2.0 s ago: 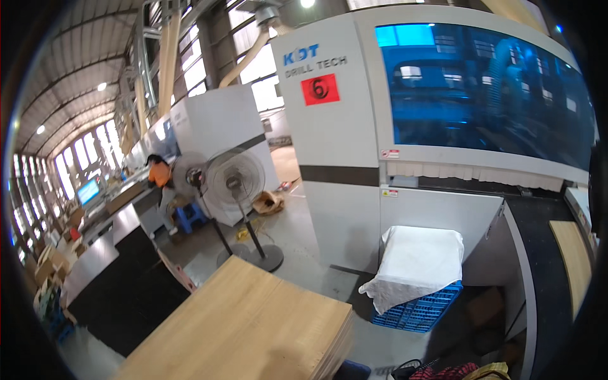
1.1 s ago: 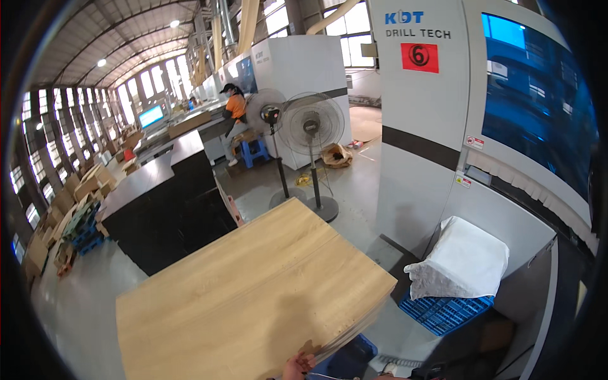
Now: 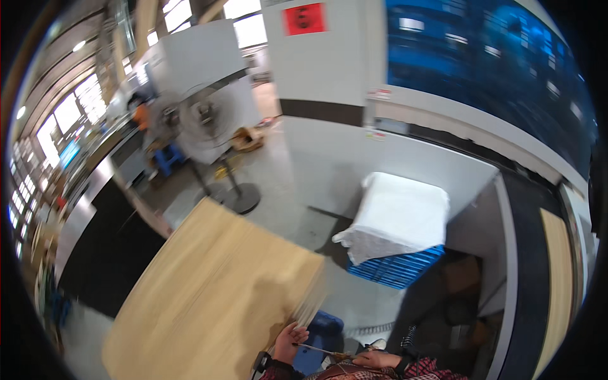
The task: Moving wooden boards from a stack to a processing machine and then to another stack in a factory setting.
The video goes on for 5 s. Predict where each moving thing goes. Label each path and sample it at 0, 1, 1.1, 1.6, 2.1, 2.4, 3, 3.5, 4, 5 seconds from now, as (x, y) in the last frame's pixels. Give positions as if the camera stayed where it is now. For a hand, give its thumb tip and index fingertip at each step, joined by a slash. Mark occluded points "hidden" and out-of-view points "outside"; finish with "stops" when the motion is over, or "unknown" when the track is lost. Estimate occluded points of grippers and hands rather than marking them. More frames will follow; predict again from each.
brass air blow gun: (338, 357) hidden hidden (490, 368) (487, 270) (466, 199) hidden hidden hidden hidden
left hand: (290, 327)/(297, 325) (524, 246)/(524, 254) (531, 257)/(531, 265) (520, 297)/(516, 304) (491, 260)/(489, 266) (468, 197)/(469, 199) (534, 228)/(532, 234) unknown

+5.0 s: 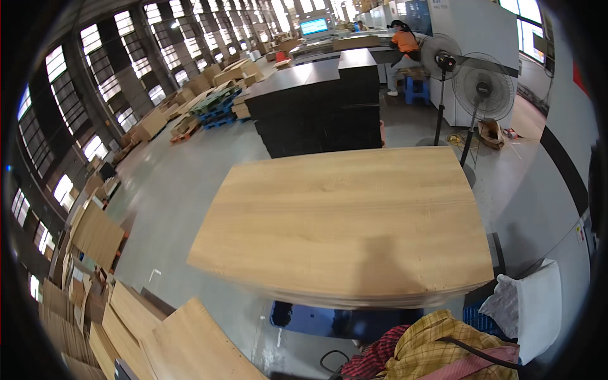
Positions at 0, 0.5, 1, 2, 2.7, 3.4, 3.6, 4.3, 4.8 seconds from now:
long light wooden board: (204, 356) (245, 248) (341, 240) (387, 253) (353, 242) (359, 253) stops
right hand: outside (293, 324)/(289, 331) (336, 313)/(319, 316) (409, 312)/(396, 320) (393, 303)/(387, 312) (276, 279)/(274, 284) (315, 207)/(313, 207) (230, 281)/(232, 285) (201, 325)/(207, 329)

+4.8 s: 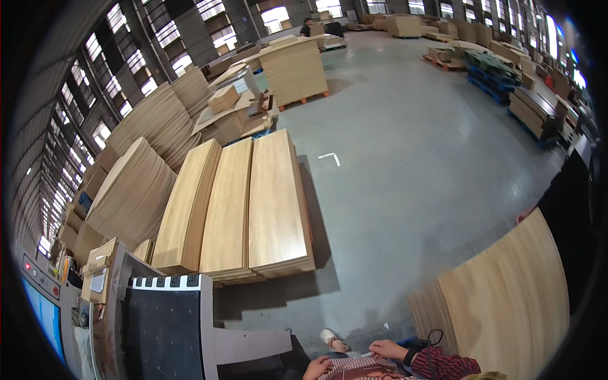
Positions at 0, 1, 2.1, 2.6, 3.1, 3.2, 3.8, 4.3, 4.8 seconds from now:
long light wooden board: (228, 199) (228, 199) (218, 215) (217, 216) (227, 207) (231, 200) (239, 193) (227, 189) (207, 216)
left hand: (330, 360)/(331, 358) (269, 317)/(273, 317) (271, 284)/(276, 284) (250, 275)/(251, 281) (266, 262)/(270, 266) (265, 257)/(259, 262) (278, 257)/(273, 250) (263, 242)/(256, 242) (185, 252)/(185, 255)
right hand: (371, 347)/(369, 352) (270, 276)/(275, 281) (254, 265)/(258, 265) (253, 253)/(255, 256) (262, 239)/(267, 241) (272, 234)/(275, 235) (287, 224)/(288, 227) (255, 208)/(255, 208) (250, 213)/(247, 219)

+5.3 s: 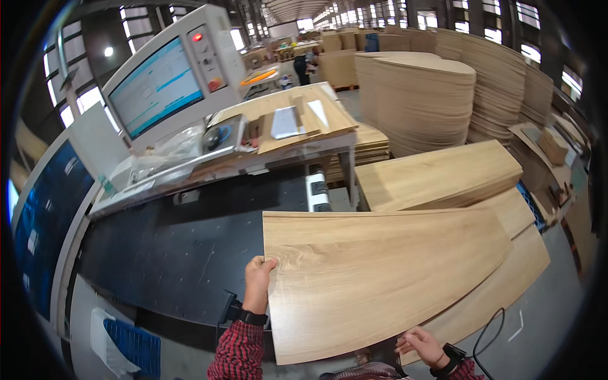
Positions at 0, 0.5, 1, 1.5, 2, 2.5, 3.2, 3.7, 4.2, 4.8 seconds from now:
long light wooden board: (389, 275) (212, 283) (171, 288) (133, 268) (109, 269) (98, 266) (92, 259) (91, 256) (97, 246) (103, 234)
left hand: (277, 259)/(278, 261) (161, 228)/(164, 229) (159, 279)/(157, 271) (150, 291)/(143, 284) (123, 297)/(118, 290) (119, 288)/(112, 280) (109, 277)/(104, 271) (106, 273)/(102, 266) (99, 268)/(97, 263) (103, 256)/(100, 250)
right hand: (411, 333)/(410, 334) (271, 320)/(267, 293) (186, 315)/(178, 298) (146, 289)/(141, 279) (112, 279)/(112, 276) (115, 282)/(113, 277) (104, 275)/(103, 273) (101, 269)/(102, 267) (112, 266)/(108, 256) (112, 255)/(110, 247)

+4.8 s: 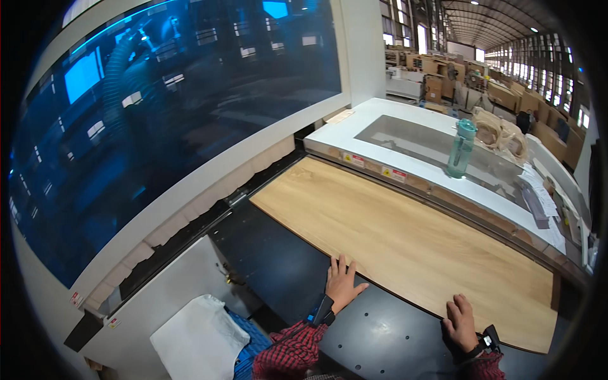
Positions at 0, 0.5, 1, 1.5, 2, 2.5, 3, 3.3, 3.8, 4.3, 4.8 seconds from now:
long light wooden board: (413, 247) (395, 231) (403, 239) (401, 232) (406, 235) (409, 242) (411, 242) (401, 238) (404, 241) stops
left hand: (365, 284)/(353, 262) (347, 261)/(338, 237) (365, 271)/(364, 249) (370, 266)/(372, 248) (366, 264)/(368, 247) (383, 278)/(387, 256) (391, 282)/(397, 262) stops
right hand: (446, 323)/(451, 305) (415, 305)/(420, 286) (433, 318)/(444, 306) (453, 312)/(467, 299) (454, 313)/(471, 298) (456, 318)/(469, 299) (458, 317)/(473, 301) (459, 319)/(472, 301) (464, 319)/(481, 302) stops

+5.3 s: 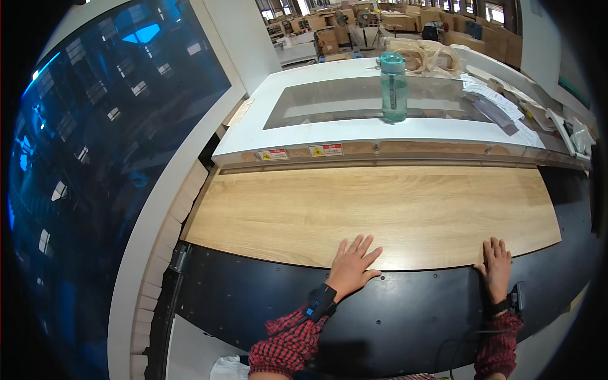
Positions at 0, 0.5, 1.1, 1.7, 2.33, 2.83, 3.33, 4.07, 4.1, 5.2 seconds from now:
left hand: (380, 272)/(380, 248) (460, 276)/(460, 258) unknown
right hand: (478, 267)/(490, 242) (452, 315)/(457, 303) unknown

